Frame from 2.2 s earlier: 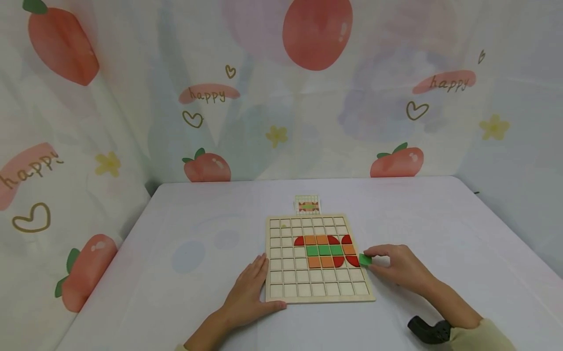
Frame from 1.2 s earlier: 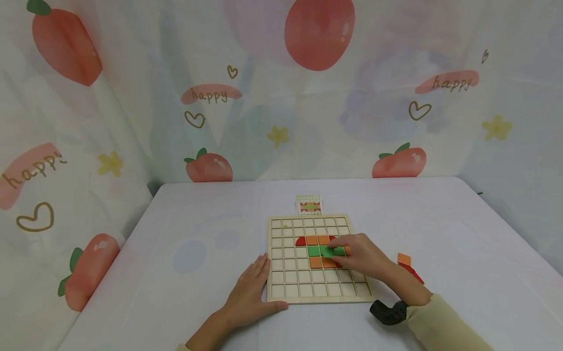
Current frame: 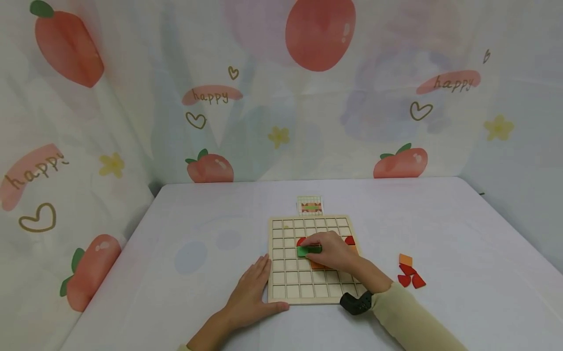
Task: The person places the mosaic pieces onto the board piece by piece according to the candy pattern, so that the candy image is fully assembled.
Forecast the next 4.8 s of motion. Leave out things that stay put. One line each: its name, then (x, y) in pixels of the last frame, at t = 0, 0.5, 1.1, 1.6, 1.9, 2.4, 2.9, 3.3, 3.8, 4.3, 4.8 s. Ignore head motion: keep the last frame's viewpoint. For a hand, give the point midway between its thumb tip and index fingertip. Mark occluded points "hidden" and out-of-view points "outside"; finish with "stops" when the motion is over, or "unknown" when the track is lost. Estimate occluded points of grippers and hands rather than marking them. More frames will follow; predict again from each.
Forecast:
red quarter-circle tile: (405, 281) (405, 281) (405, 281) (405, 281) (405, 281) (405, 281) (405, 281) (403, 279) (391, 275) (391, 275) (376, 267)
right hand: (312, 252) (312, 252) (318, 253) (342, 255) (361, 256) (386, 264) (406, 279) (407, 281) (397, 276) (398, 276) (384, 266)

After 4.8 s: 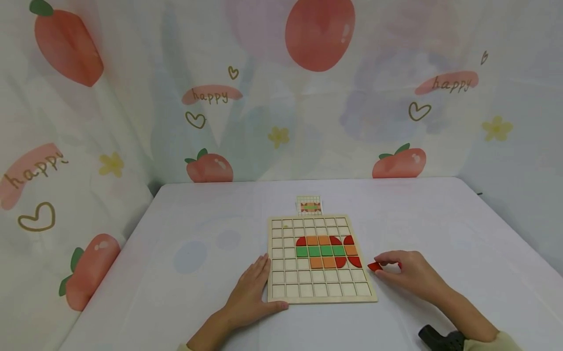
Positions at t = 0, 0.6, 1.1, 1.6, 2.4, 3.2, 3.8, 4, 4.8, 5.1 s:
red quarter-circle tile: (375, 266) (351, 265) (325, 263) (309, 261) (302, 261) stops
right hand: (383, 265) (359, 265) (335, 264) (318, 262) (311, 264) (315, 262) (334, 258) (350, 256) (406, 258) (412, 262)

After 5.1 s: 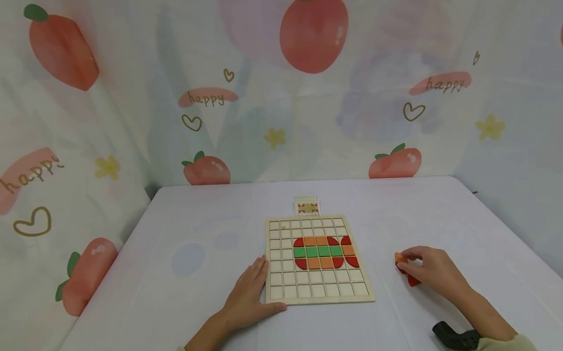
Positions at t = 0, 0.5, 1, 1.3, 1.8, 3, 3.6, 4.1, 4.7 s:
red quarter-circle tile: (402, 270) (401, 266) (399, 266) (386, 260) (354, 251) (298, 243) (288, 241) stops
right hand: (409, 261) (411, 267) (407, 268) (393, 262) (362, 253) (307, 245) (296, 243) stops

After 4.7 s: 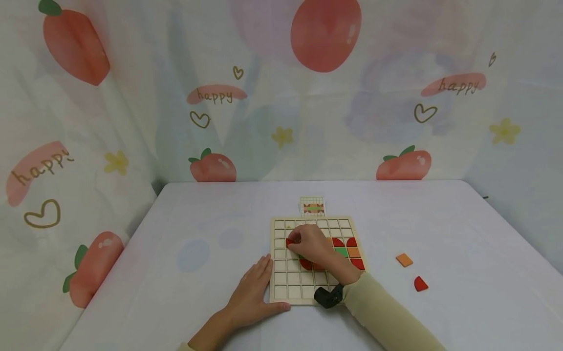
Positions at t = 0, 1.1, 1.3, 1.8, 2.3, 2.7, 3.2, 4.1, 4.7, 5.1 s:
orange square tile: (405, 259) (405, 259) (405, 259) hidden hidden hidden (403, 260) (395, 256) (359, 249) (339, 246)
right hand: (299, 243) (336, 242) (348, 243) (374, 244) (395, 248) (406, 251) (413, 258) (404, 257) (368, 249) (348, 247)

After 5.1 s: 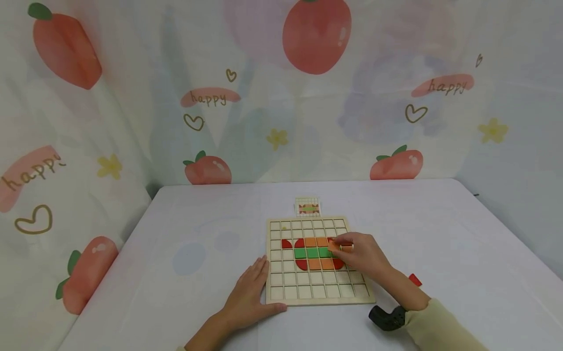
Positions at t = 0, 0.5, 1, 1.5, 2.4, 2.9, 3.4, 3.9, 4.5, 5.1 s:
orange square tile: (333, 246) (309, 244) (292, 247) (288, 250) stops
right hand: (342, 246) (316, 245) (299, 250) (296, 251) (296, 252) (296, 254) (315, 250) (343, 251) (385, 261) (414, 274)

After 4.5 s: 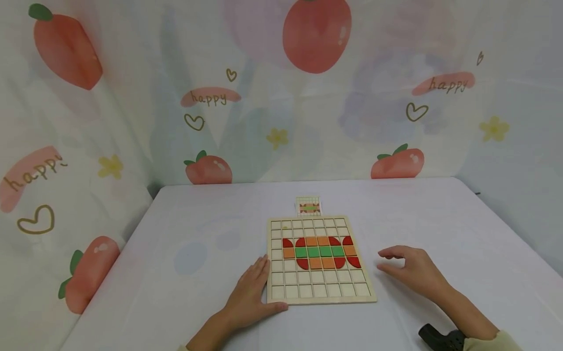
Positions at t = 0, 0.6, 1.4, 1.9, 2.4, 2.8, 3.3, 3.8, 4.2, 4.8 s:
red quarter-circle tile: (415, 279) (415, 279) (415, 276) (407, 271) (405, 270) (406, 269) (406, 269) (394, 264) (373, 256) (345, 255)
right hand: (386, 260) (415, 273) (420, 278) (416, 273) (413, 270) (413, 269) (410, 269) (399, 262) (378, 256) (349, 256)

